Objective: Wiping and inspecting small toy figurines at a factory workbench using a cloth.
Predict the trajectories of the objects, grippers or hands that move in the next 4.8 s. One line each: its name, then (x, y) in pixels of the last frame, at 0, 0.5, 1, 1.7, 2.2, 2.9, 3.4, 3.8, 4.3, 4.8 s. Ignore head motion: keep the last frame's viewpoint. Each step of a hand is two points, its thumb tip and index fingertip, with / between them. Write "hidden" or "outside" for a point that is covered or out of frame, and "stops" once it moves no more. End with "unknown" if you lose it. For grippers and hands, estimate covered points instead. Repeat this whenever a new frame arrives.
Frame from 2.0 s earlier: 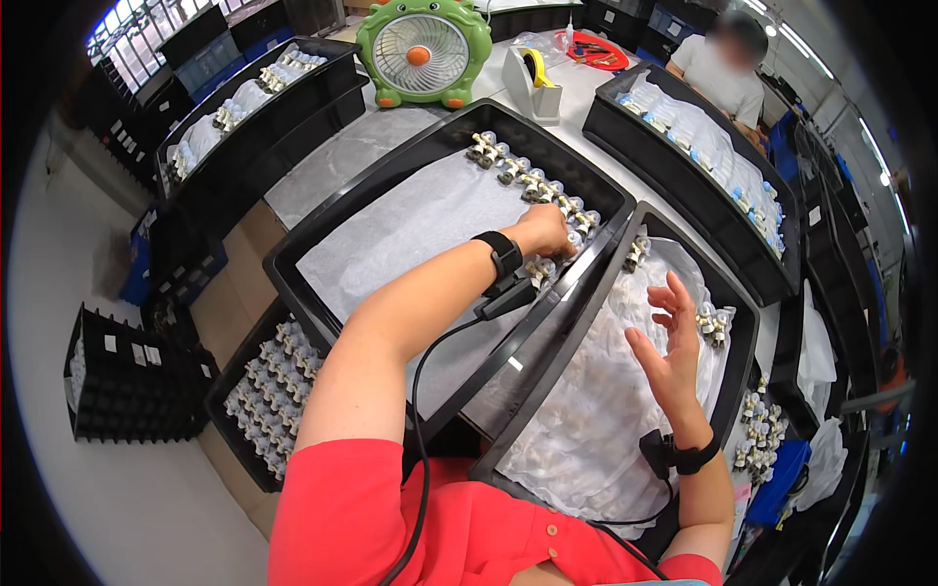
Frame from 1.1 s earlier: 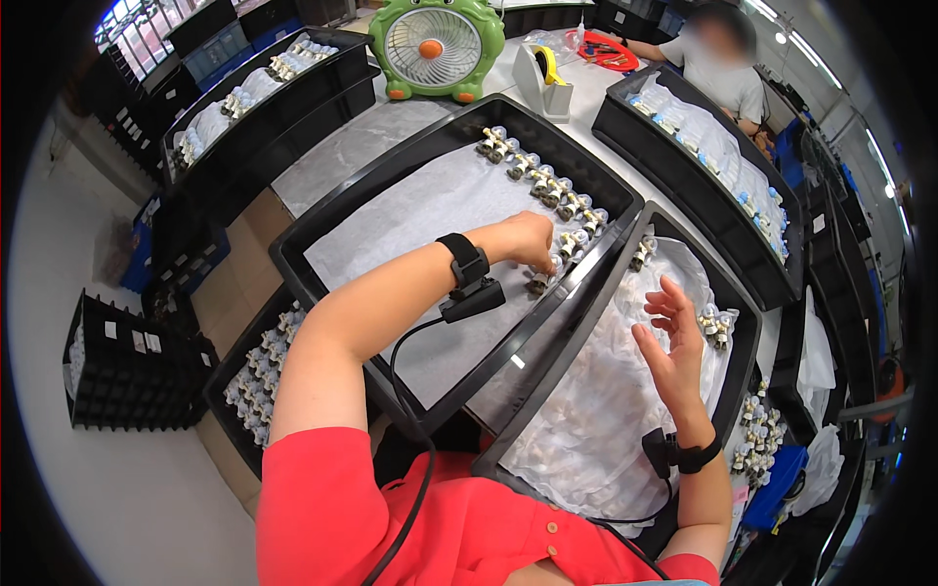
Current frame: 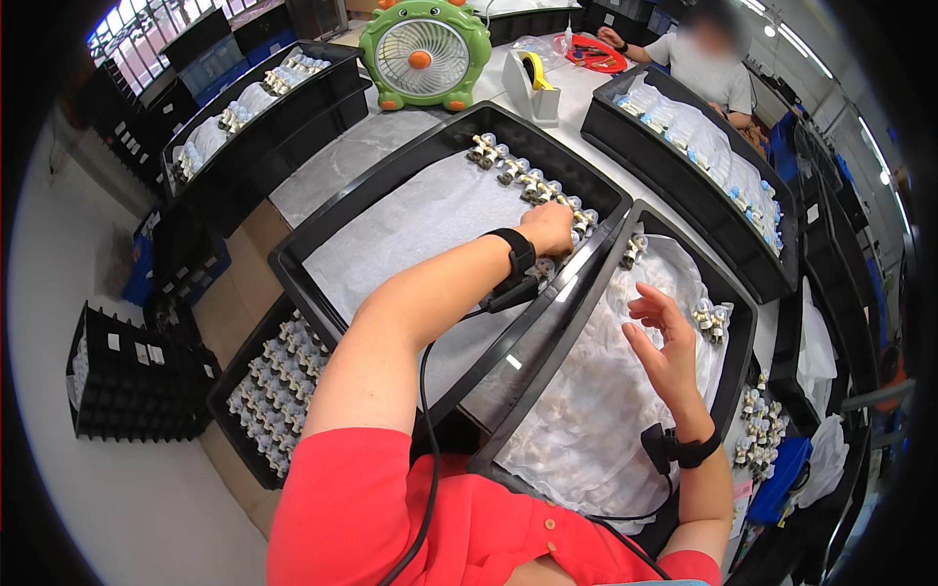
white toy figurine with pale blue hair: (567, 242) (504, 244) (507, 256) (510, 257) stops
white toy figurine with pale blue hair: (705, 316) (705, 316) (705, 316) (705, 316) (705, 304) (657, 326) (631, 328) stops
left hand: (567, 247)/(557, 234) (512, 253)/(499, 237) (512, 264)/(505, 245) (519, 261)/(514, 240) (643, 365)/(654, 345) (649, 341)/(656, 281) (627, 343)/(635, 289) (624, 338)/(631, 287) (628, 339)/(637, 274) (630, 334)/(638, 288)
right hand: (629, 327)/(643, 286) (623, 333)/(629, 295) (624, 332)/(629, 295) (632, 328)/(637, 302) (701, 309)/(715, 287) (648, 328)/(653, 292) (640, 326)/(634, 296) (632, 338)/(639, 285) (602, 362)/(641, 285) (600, 362)/(644, 289)

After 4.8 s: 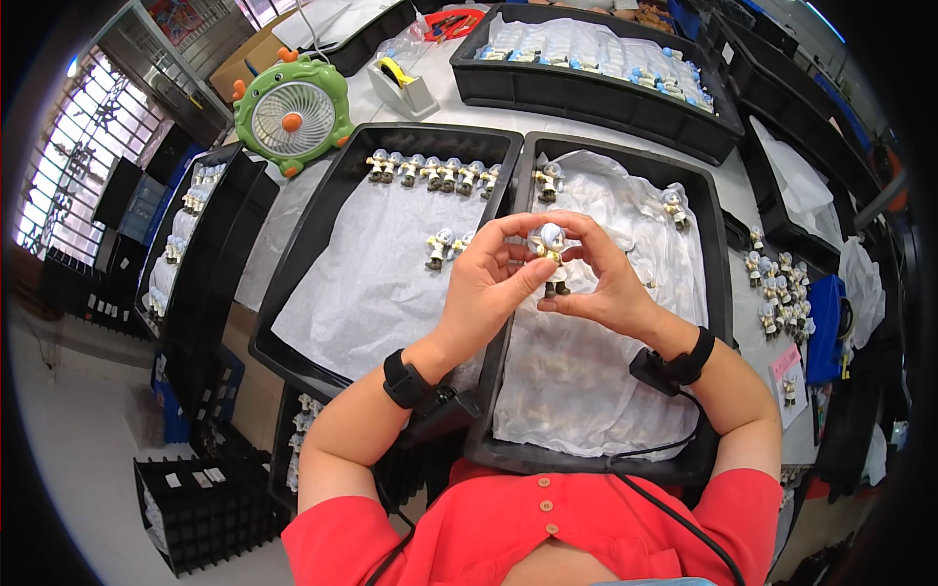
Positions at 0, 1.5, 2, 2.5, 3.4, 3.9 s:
white toy figurine with pale blue hair: (551, 256) (621, 337) (594, 308) (558, 272) stops
left hand: (552, 268)/(542, 220) (540, 261)/(543, 244) (536, 269)/(539, 258) (536, 278)/(538, 238) (566, 282)/(562, 223) (551, 262)/(564, 225)
right hand: (546, 306)/(549, 218) (573, 244)/(570, 201) (601, 340)/(590, 312) (557, 259)/(541, 240) (582, 238)/(559, 234) (576, 241)/(554, 226)

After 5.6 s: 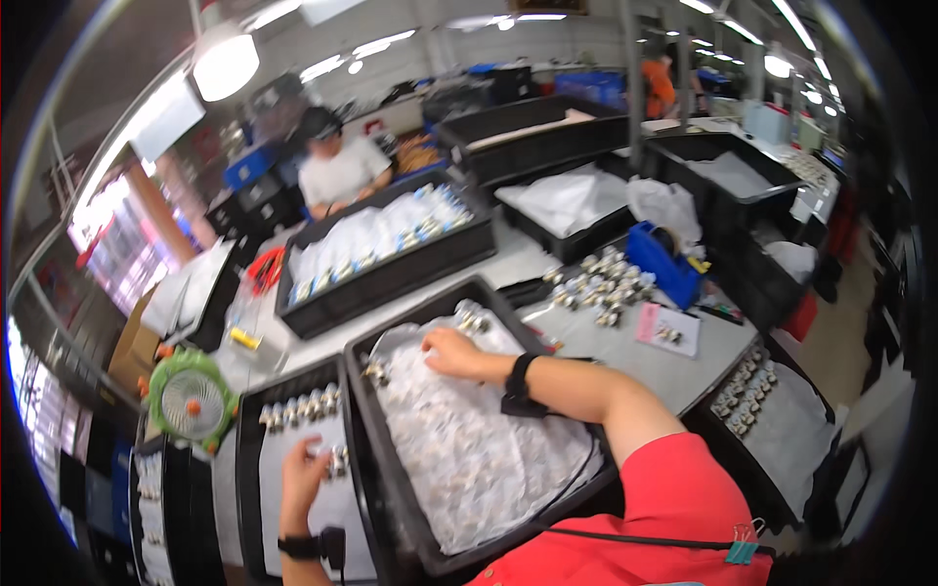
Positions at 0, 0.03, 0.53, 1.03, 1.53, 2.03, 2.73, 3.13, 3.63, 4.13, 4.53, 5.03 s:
white toy figurine with pale blue hair: (472, 316) (472, 316) (467, 302) (413, 351) (402, 394) (389, 423) (395, 428) (391, 429) (386, 427) (382, 436) stops
left hand: (325, 451)/(313, 435) (339, 465)/(326, 445) (366, 484)/(336, 443) (380, 420)/(348, 383) (427, 421)/(398, 385) (414, 432)/(387, 387) (412, 432)/(399, 398) (409, 432)/(397, 401) (399, 430)/(389, 401) (417, 434)/(400, 404) (420, 435)/(395, 402) (388, 428)/(398, 396)
right hand: (432, 358)/(431, 346) (433, 353)/(432, 343) (463, 316)/(462, 305) (409, 363)/(400, 331) (422, 384)/(404, 359) (418, 407)/(393, 389) (423, 406)/(405, 394) (429, 380)/(425, 354) (425, 449)/(396, 398) (429, 435)/(392, 413) (426, 449)/(391, 412) (426, 443)/(392, 407)

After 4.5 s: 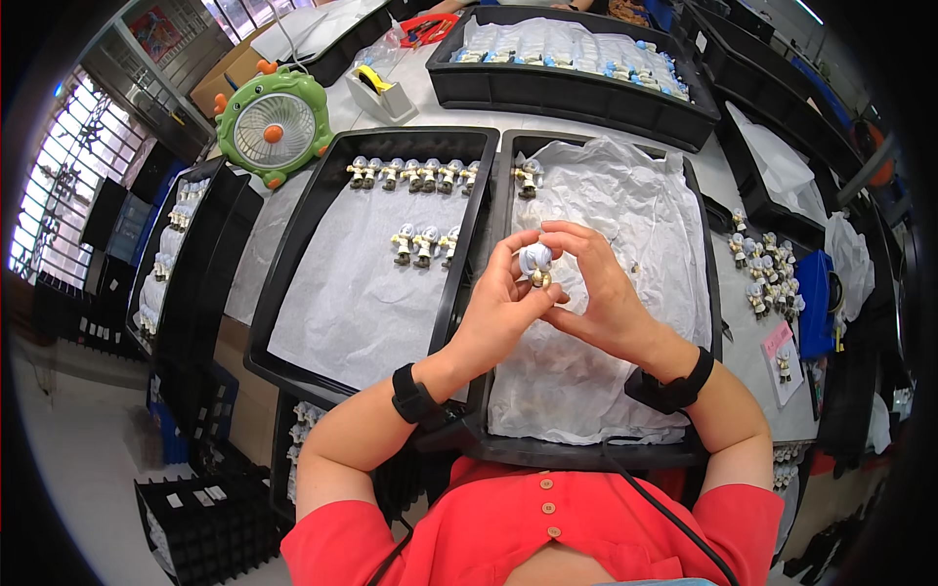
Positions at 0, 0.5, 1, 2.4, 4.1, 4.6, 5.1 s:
white toy figurine with pale blue hair: (536, 267) (541, 268) (537, 268) (538, 255) (552, 233) (797, 279) (806, 383)
left hand: (560, 288)/(543, 230) (530, 258)/(555, 226) (517, 260)/(558, 227) (530, 254)/(528, 225) (499, 241)/(509, 217) (506, 248)/(515, 225) (505, 249)/(512, 229)
right hand: (549, 304)/(547, 243) (554, 299)/(552, 237) (547, 306)/(551, 240) (551, 282)/(541, 260) (565, 275)/(551, 251) (799, 310)/(793, 289) (802, 403)/(807, 402)

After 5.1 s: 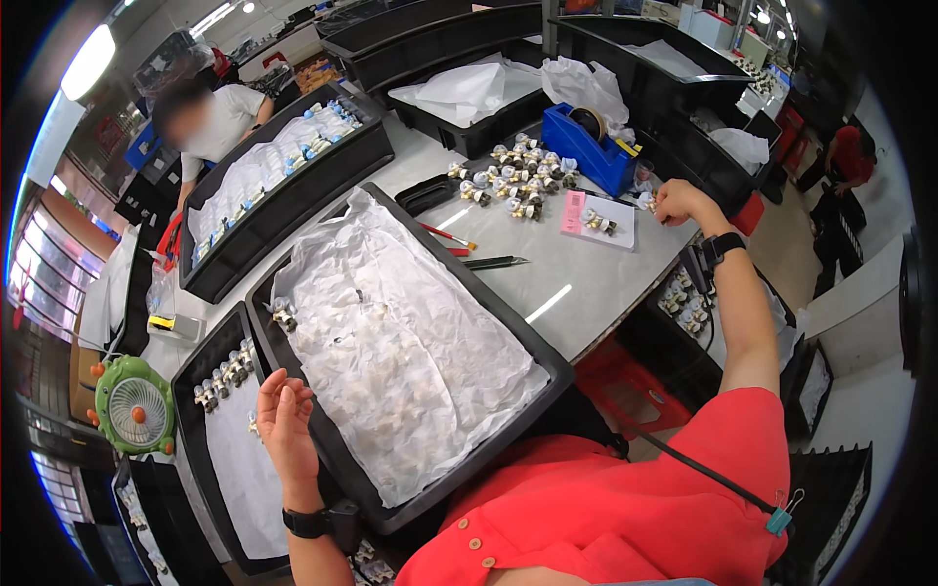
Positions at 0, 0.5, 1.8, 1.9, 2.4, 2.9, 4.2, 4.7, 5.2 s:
white toy figurine with pale blue hair: (651, 202) (665, 216) (658, 223) stops
white toy figurine with pale blue hair: (281, 314) (281, 314) (296, 302) (294, 299) (273, 359) (296, 376) (307, 374) (306, 373) (299, 369)
left hand: (285, 390)/(282, 371) (290, 391)/(288, 372) (324, 374)/(326, 360) (325, 373)/(327, 359) (262, 379)/(271, 360) (271, 378)/(282, 365) (274, 376)/(287, 372) (275, 375)/(290, 372) (280, 376)/(287, 365)
right hand: (659, 220)/(664, 214) (667, 233)/(676, 224) (311, 319)/(291, 287) (309, 317)/(287, 285) (301, 381)/(255, 333) (324, 395)/(274, 359) (334, 400)/(284, 358) (332, 396)/(285, 357) (328, 390)/(275, 351)

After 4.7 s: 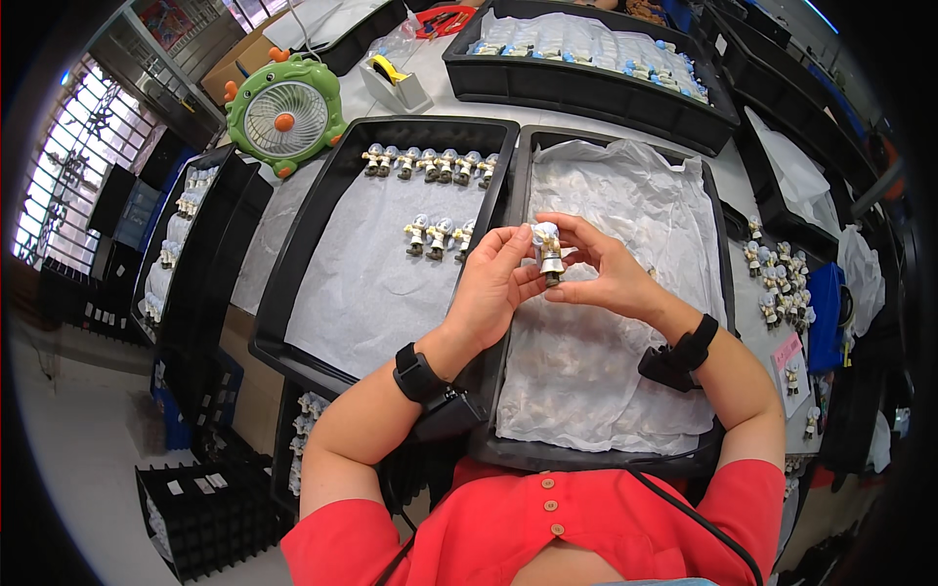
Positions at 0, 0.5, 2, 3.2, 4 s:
left hand: (524, 225)/(531, 234) (538, 234)/(538, 226) (532, 229)/(567, 223) (523, 225)/(560, 219) (516, 237)/(545, 221)
right hand: (554, 296)/(540, 217) (558, 287)/(548, 207) (554, 291)/(565, 195) (553, 291)/(561, 262) (568, 234)/(570, 227)

